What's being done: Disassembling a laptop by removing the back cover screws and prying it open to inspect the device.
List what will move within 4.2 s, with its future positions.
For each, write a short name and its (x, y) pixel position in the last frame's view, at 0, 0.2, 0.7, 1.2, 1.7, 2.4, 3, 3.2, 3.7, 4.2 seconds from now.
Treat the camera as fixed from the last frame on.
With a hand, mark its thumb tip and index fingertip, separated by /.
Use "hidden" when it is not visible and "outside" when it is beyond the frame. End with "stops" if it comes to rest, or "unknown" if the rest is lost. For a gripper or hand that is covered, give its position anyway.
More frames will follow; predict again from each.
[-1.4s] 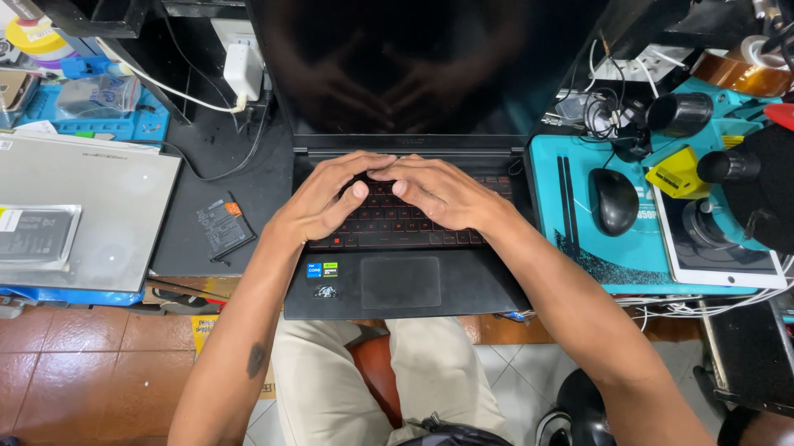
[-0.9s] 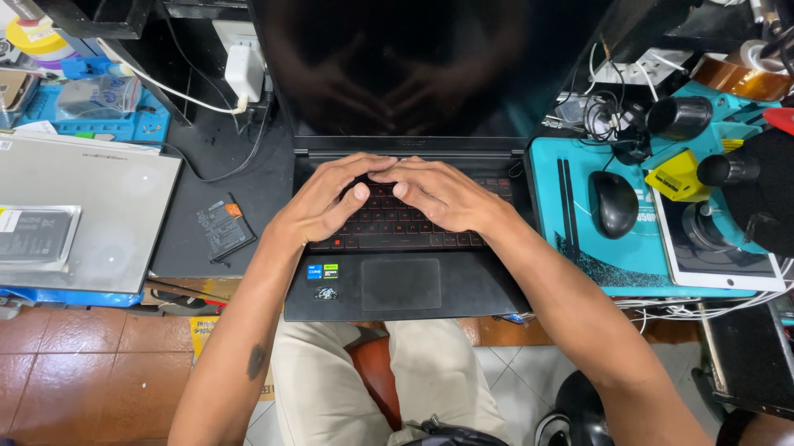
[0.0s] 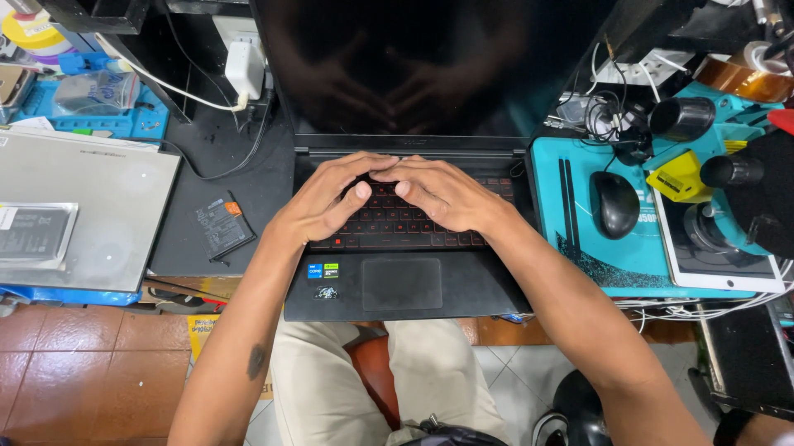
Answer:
left hand: (369, 184)/(398, 163) (369, 184)/(398, 162) (372, 185)/(400, 163) (375, 182)/(401, 163) (375, 183)/(403, 164) (374, 180)/(403, 164) (369, 213)/(380, 175) (358, 297)/(354, 245) (337, 324)/(332, 292) (334, 324)/(329, 295)
right hand: (398, 181)/(373, 180) (398, 181)/(375, 181) (399, 184)/(376, 182) (398, 186)/(377, 184) (398, 190)/(378, 185) (397, 190)/(379, 185) (415, 195)/(401, 176) (481, 213)/(475, 179) (527, 194)/(516, 175) (526, 196)/(515, 175)

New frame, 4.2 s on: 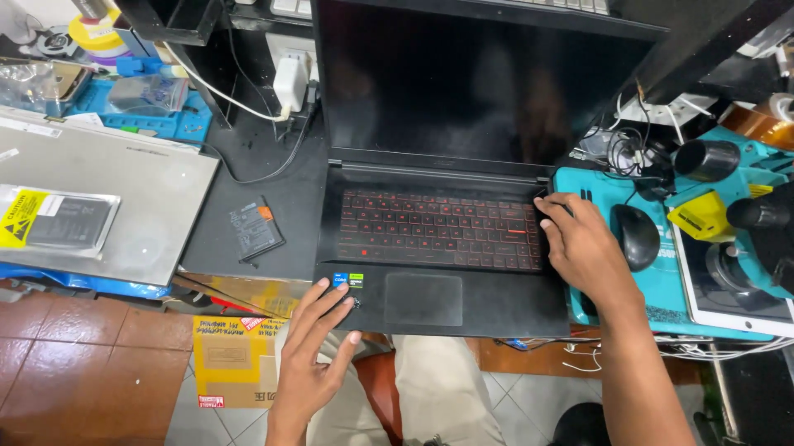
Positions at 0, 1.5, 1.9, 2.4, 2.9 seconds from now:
black MSI laptop: (444, 183) (434, 247) (442, 256) (417, 283) (476, 250)
left hand: (354, 332)/(353, 303) (351, 321)/(362, 311) (349, 331)/(372, 324) (416, 376)/(362, 337) (398, 404)/(370, 362)
right hand: (548, 221)/(537, 200) (513, 218)/(515, 227) (471, 331)/(479, 322) (495, 358)/(473, 312) (482, 350)/(513, 319)

